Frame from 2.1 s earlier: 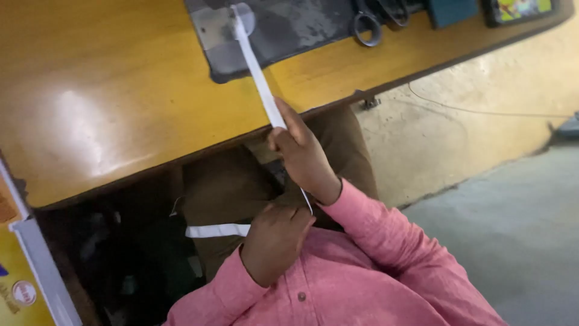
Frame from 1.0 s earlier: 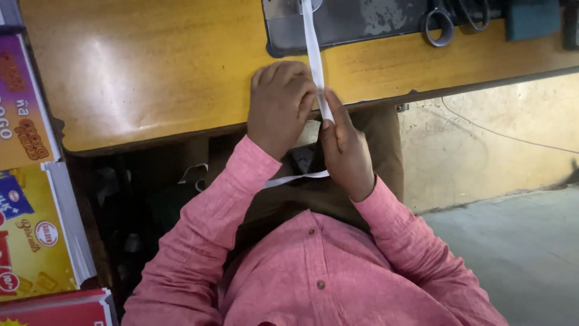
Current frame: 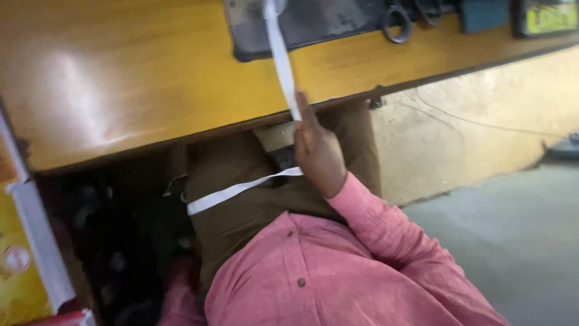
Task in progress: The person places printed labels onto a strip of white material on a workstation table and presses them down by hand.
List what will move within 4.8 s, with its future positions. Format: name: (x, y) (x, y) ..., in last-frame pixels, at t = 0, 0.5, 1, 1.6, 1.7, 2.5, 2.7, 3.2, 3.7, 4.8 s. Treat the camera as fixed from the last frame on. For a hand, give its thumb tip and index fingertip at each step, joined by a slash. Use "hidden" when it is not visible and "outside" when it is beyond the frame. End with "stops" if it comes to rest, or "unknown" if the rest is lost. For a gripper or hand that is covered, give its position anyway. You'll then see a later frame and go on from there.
long white fabric strip: (291, 100) (291, 87) (290, 88) (290, 86) (290, 86) (290, 94) stops
left hand: (194, 250)/(192, 239) (205, 188)/(188, 160) (275, 57)/(294, 37) (258, 52)/(276, 42) (266, 46)/(276, 41) (289, 59)/(275, 38) (292, 68)/(275, 51) (295, 104)/(283, 87) (296, 103)/(286, 79) (294, 104)/(289, 86)
right hand: (295, 127)/(294, 88) (303, 132)/(301, 95) (305, 137)/(301, 96) (307, 137)/(298, 98) (307, 136)/(297, 98) (297, 136)/(297, 104) (300, 137)/(295, 107) (302, 145)/(296, 117) (302, 152)/(296, 117) (307, 149)/(297, 117)

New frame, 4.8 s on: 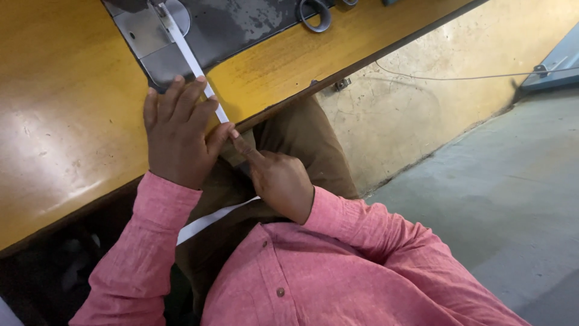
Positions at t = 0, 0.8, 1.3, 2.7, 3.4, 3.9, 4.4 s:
right hand: (255, 162)/(233, 134) (251, 164)/(235, 133) (252, 164)/(235, 132) (242, 163)/(234, 131) (249, 163)/(234, 132) (244, 164)/(235, 131) (244, 165)/(234, 131)

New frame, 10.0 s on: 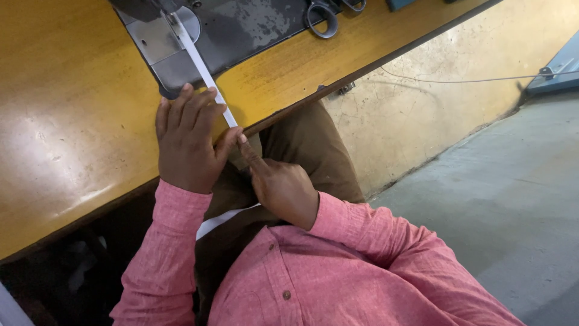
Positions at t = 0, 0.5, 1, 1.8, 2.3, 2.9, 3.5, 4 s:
long white fabric strip: (232, 120) (232, 122) (231, 120) (232, 121) (232, 124) (231, 122) (228, 119) (211, 90)
left hand: (236, 125)/(222, 109) (236, 126)/(222, 112) (236, 126)/(222, 113) (235, 126)/(223, 112) (235, 126)/(222, 114) (236, 127)/(223, 115) (233, 124)/(220, 112) (219, 94)/(206, 78)
right hand: (254, 172)/(241, 139) (254, 170)/(242, 139) (252, 171)/(242, 139) (251, 172)/(241, 139) (254, 168)/(245, 136) (255, 173)/(245, 141) (256, 170)/(241, 137) (240, 144)/(228, 112)

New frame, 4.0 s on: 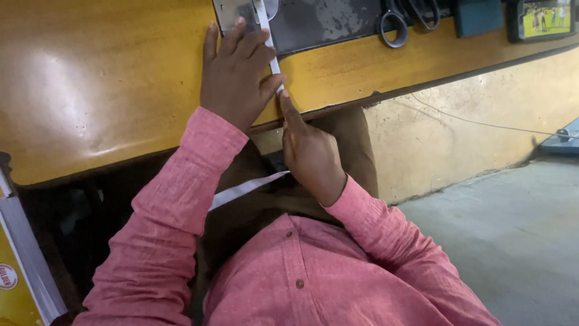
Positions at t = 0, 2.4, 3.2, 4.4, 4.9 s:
long white fabric strip: (275, 69) (289, 100) (299, 125) (289, 112) (292, 112)
right hand: (288, 128)/(286, 94) (295, 144)/(295, 114) (304, 141)/(298, 107) (300, 157)/(299, 124) (300, 161)/(299, 125)

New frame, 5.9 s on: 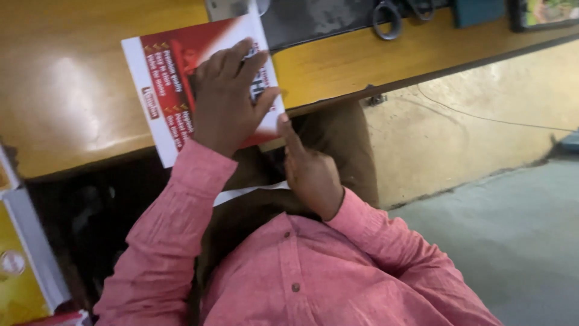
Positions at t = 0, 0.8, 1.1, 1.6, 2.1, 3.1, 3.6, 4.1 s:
long white fabric strip: (280, 107) (280, 107) (279, 107) (280, 109) (276, 101) (278, 108) (276, 98) (274, 91)
red and white tomato paste label: (204, 91) (205, 90) (206, 89) (205, 89) (196, 80) (198, 61) (197, 60) (193, 51)
left hand: (277, 90)/(264, 56) (280, 90)/(254, 52) (280, 91)/(266, 61) (282, 97)/(266, 69) (279, 89)/(263, 57) (272, 69)/(260, 51) (269, 107)/(271, 93) (261, 97)/(270, 89)
right hand: (289, 155)/(286, 119) (292, 153)/(285, 119) (292, 152)/(284, 119) (290, 154)/(283, 119) (288, 146)/(281, 111) (282, 129)/(280, 99) (291, 139)/(281, 108) (291, 129)/(277, 98)

